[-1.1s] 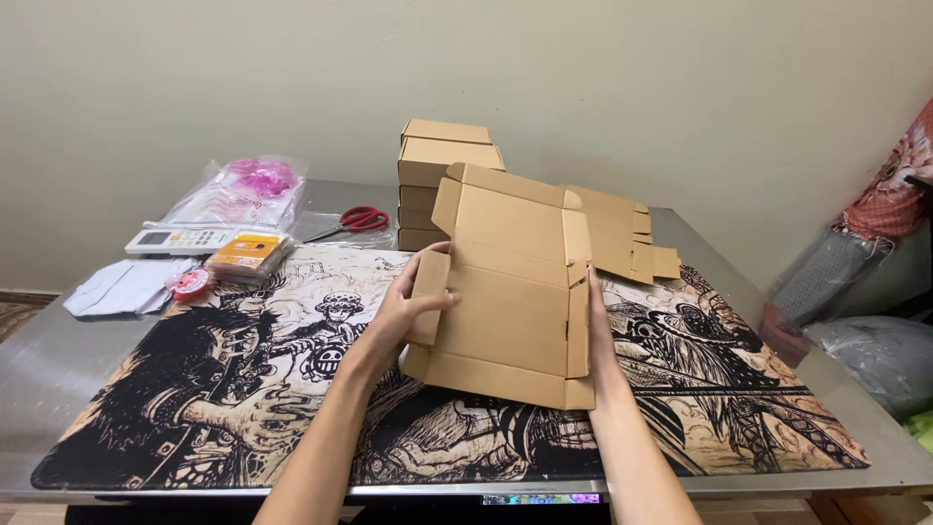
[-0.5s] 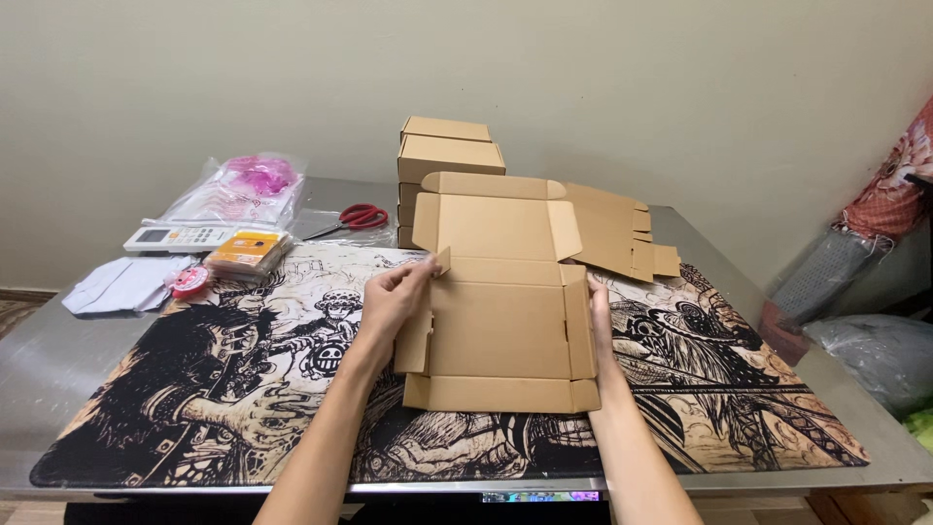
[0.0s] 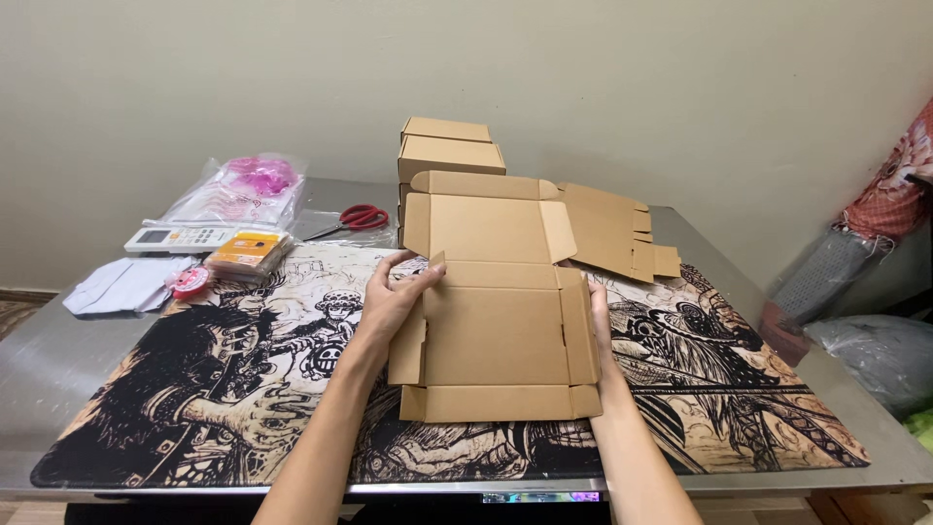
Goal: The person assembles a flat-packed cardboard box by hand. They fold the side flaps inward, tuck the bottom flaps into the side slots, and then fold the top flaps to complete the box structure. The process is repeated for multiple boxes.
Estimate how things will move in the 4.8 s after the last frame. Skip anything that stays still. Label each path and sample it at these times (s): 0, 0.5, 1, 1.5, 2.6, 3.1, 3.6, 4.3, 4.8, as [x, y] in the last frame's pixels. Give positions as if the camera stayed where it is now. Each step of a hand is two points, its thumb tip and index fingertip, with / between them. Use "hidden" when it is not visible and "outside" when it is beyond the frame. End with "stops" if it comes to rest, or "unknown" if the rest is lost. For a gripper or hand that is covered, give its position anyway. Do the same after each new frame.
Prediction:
brown cardboard mailer box blank: [494, 292] [493, 299] [493, 299] [494, 301] [488, 311] [487, 319] [483, 328] [493, 360] [499, 375]
left hand: [441, 270]/[411, 256] [417, 271]/[416, 251] [415, 271]/[411, 254] [424, 275]/[416, 254] [411, 249]/[414, 255] [433, 264]/[424, 260] [425, 258]/[412, 257] [445, 305]/[434, 272] [458, 318]/[441, 263]
right hand: [594, 284]/[577, 266] [591, 293]/[580, 268] [585, 282]/[575, 258] [559, 276]/[573, 253] [574, 271]/[563, 261] [573, 262]/[545, 259] [556, 286]/[555, 271] [577, 268]/[565, 249] [557, 269]/[543, 248]

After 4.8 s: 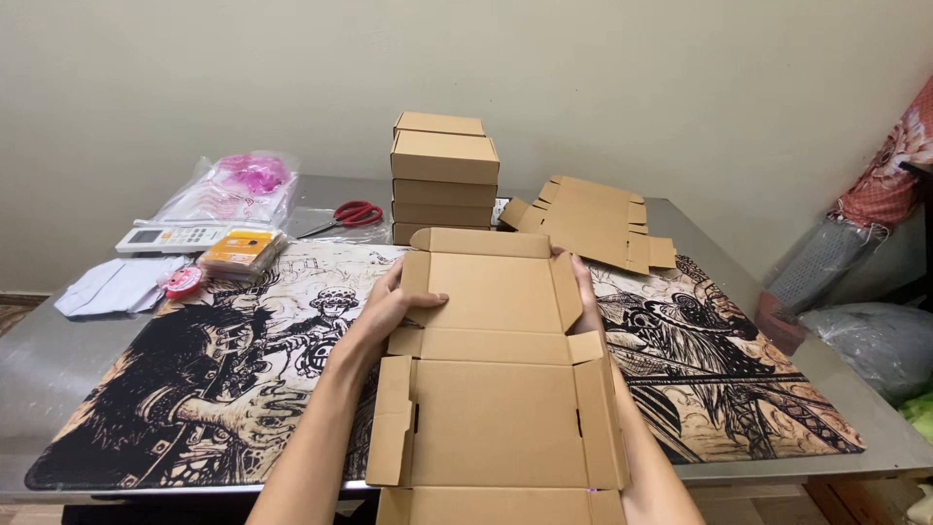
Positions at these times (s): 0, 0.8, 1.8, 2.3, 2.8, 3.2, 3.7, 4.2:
brown cardboard mailer box blank: [494, 366] [486, 368] [483, 383] [500, 354] [427, 243] [473, 249] [520, 256] [499, 255]
left hand: [452, 310]/[434, 255] [428, 278]/[413, 243] [417, 259]/[402, 249] [397, 271]/[380, 244] [299, 269]/[274, 272] [426, 269]/[413, 232] [457, 303]/[462, 257] [438, 291]/[449, 251]
right hand: [550, 259]/[536, 239] [547, 262]/[553, 239] [539, 268]/[546, 250] [576, 255]/[565, 253] [571, 260]/[533, 264] [540, 279]/[533, 280] [530, 256]/[530, 268] [545, 261]/[542, 258]

